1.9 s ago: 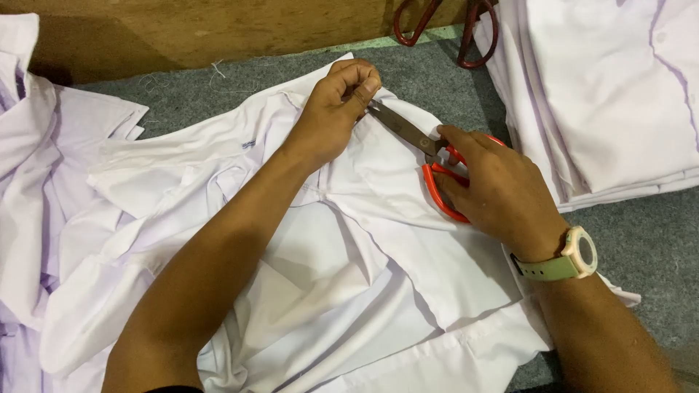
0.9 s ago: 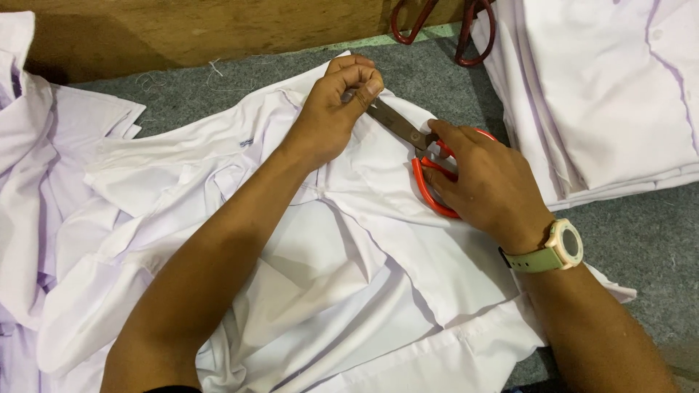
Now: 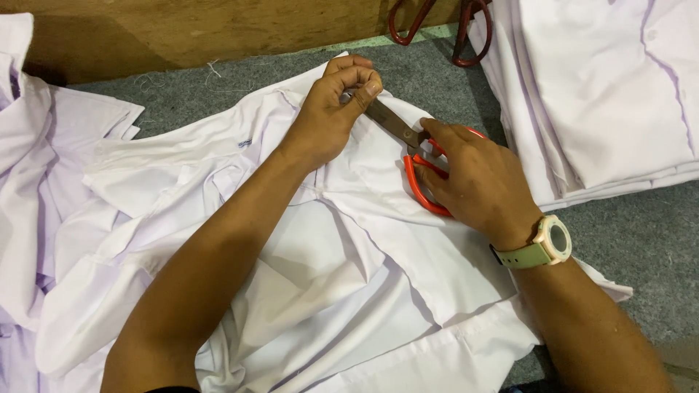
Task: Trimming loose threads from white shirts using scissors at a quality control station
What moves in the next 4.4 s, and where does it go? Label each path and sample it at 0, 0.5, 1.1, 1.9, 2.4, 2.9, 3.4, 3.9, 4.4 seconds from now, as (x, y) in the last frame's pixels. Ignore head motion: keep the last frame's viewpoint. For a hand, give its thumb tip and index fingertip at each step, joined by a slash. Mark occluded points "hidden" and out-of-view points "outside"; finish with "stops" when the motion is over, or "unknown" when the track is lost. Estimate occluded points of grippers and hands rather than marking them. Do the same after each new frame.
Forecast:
orange-red handled scissors: (414, 140) (430, 129) (464, 103) (471, 111) (446, 152) (432, 145) (422, 141) (417, 141) (456, 107)
left hand: (377, 84)/(381, 94) (343, 36)/(353, 45) (327, 62)/(325, 45) (359, 101)/(362, 104) (365, 95)/(366, 101) (372, 94)/(373, 95) (374, 92)/(375, 96) (370, 92)/(375, 94) (275, 50)/(249, 24)
right hand: (422, 165)/(425, 124) (436, 159)/(440, 115) (451, 133)/(469, 91) (457, 141)/(470, 99) (461, 179)/(451, 136) (445, 172)/(442, 130) (430, 169)/(432, 124) (432, 170)/(429, 123) (450, 140)/(464, 96)

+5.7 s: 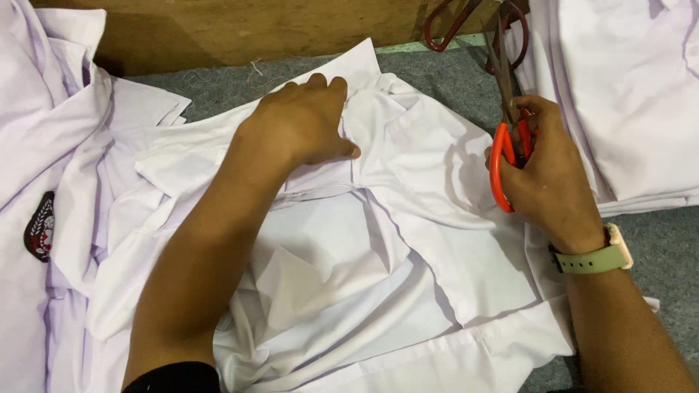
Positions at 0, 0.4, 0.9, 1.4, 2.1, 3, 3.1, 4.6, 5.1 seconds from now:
orange-red handled scissors: (510, 114) (511, 114) (514, 116) (518, 118) (464, 157) (463, 158) (460, 156) (427, 222) (352, 126)
white collared shirt: (349, 246) (350, 278) (320, 248) (326, 269) (320, 265) (341, 303) (341, 304) (318, 275) (359, 272)
left hand: (357, 155)/(333, 105) (383, 218)/(399, 157) (410, 293)/(425, 258) outside (199, 132)/(182, 124) (382, 237)/(375, 225) (380, 233)/(377, 234) (206, 236)/(213, 222) unknown
right hand: (490, 152)/(517, 103) (505, 155)/(519, 109) (503, 161)/(519, 108) (503, 162)/(524, 104) (423, 193)/(456, 138) (445, 194)/(453, 133) (443, 197)/(451, 135) (435, 267)/(439, 206) (364, 163)/(351, 112)

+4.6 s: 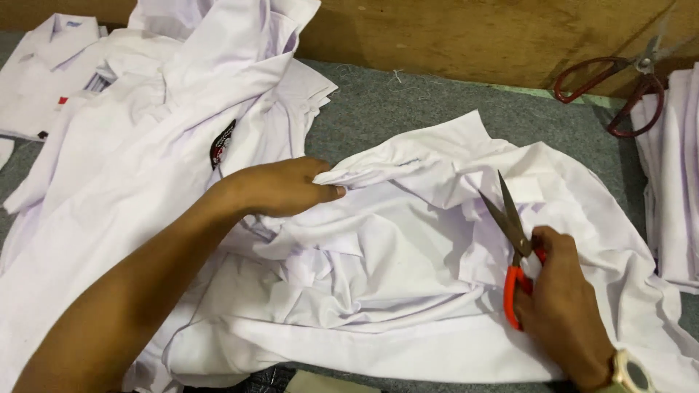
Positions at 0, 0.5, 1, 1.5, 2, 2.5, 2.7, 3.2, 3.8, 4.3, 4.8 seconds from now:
orange-red handled scissors: (521, 246) (477, 141) (519, 114) (564, 166) (576, 185) (570, 198) (566, 203) (570, 203) (539, 232) (550, 224) (545, 217)
white collared shirt: (415, 257) (455, 265) (523, 276) (415, 265) (434, 269) (435, 267) (434, 266) (433, 264) (429, 270) (429, 262) (421, 255)
right hand: (518, 289)/(537, 234) (476, 176)/(481, 129) (508, 140)/(516, 110) (553, 206)/(551, 151) (559, 220)/(562, 160) (552, 226)/(560, 173) (555, 232)/(558, 180) (576, 234)/(578, 177) (533, 249)/(540, 207) (554, 243)/(553, 203) (535, 251)/(548, 196)

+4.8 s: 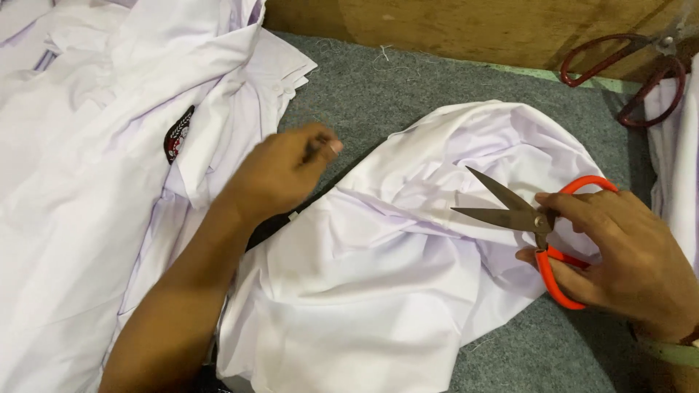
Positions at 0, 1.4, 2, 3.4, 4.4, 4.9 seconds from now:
orange-red handled scissors: (541, 222) (523, 217) (534, 222) (538, 204) (556, 213) (559, 203)
left hand: (338, 151)/(335, 155) (309, 125)/(319, 101) (400, 239)/(413, 194) (422, 204)/(425, 206) (408, 185)/(409, 185) (400, 174)/(401, 171)
right hand: (527, 257)/(545, 199) (533, 234)/(523, 193) (533, 236)/(540, 192) (526, 239)/(553, 169) (543, 244)/(566, 190) (569, 226)/(575, 177)

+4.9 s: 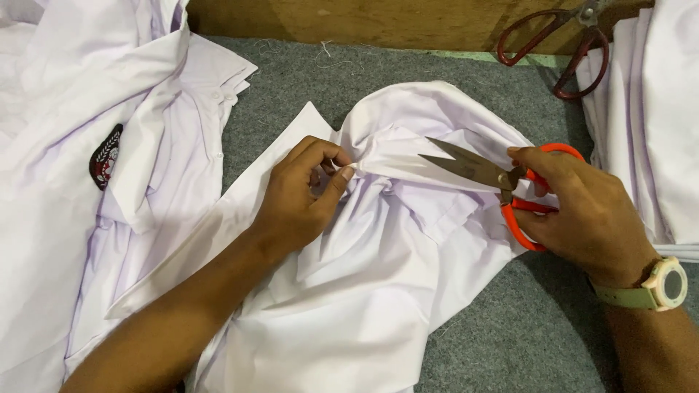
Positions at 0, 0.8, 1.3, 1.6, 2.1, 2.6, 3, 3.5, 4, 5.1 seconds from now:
orange-red handled scissors: (507, 180) (522, 169) (521, 149) (508, 151) (509, 151) (512, 154) (511, 153) (539, 145) (537, 153) (525, 144)
left hand: (347, 171)/(348, 167) (366, 220)/(366, 217) (365, 220)/(364, 217) (359, 209)/(357, 202) (251, 138)/(248, 150) (229, 119)/(224, 126) (244, 141)/(239, 136) (300, 160)/(298, 121) (354, 206)/(372, 195) (314, 244)/(360, 174)
right hand: (519, 201)/(517, 154) (506, 200)/(527, 142) (506, 178)/(544, 116) (504, 184)/(524, 130) (508, 186)/(529, 130) (512, 186)/(543, 131) (509, 190)/(532, 135) (516, 193)/(560, 127) (497, 185)/(552, 131) (494, 182)/(533, 135)

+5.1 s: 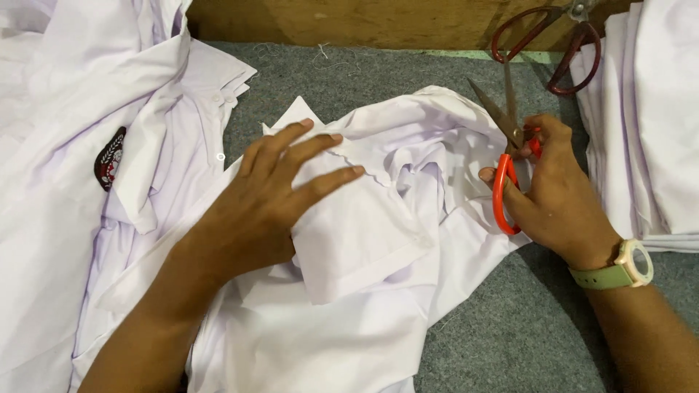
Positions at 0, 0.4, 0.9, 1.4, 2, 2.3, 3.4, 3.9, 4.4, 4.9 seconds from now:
orange-red handled scissors: (517, 139) (512, 139) (512, 141) (506, 141) (498, 144) (497, 145) (496, 144) (496, 145) (550, 171) (599, 137)
white collared shirt: (366, 251) (364, 249) (353, 233) (350, 234) (348, 238) (351, 254) (367, 264) (384, 276) (358, 301) (367, 258)
left hand: (311, 241)/(353, 169) (314, 205)/(329, 185) (219, 99)/(235, 100) (207, 96)/(234, 108) (213, 109)/(220, 85) (302, 202)/(308, 193) (320, 253)/(350, 263) (343, 271)/(379, 273) (424, 241)/(444, 232) (344, 201)/(351, 138)
right hand: (488, 177)/(524, 129) (485, 177)/(521, 128) (486, 179)/(522, 129) (482, 182)/(517, 128) (477, 183)/(505, 131) (479, 182)/(507, 128) (481, 178)/(506, 129) (484, 173)/(505, 133) (506, 223)/(538, 150) (534, 156)/(550, 149)

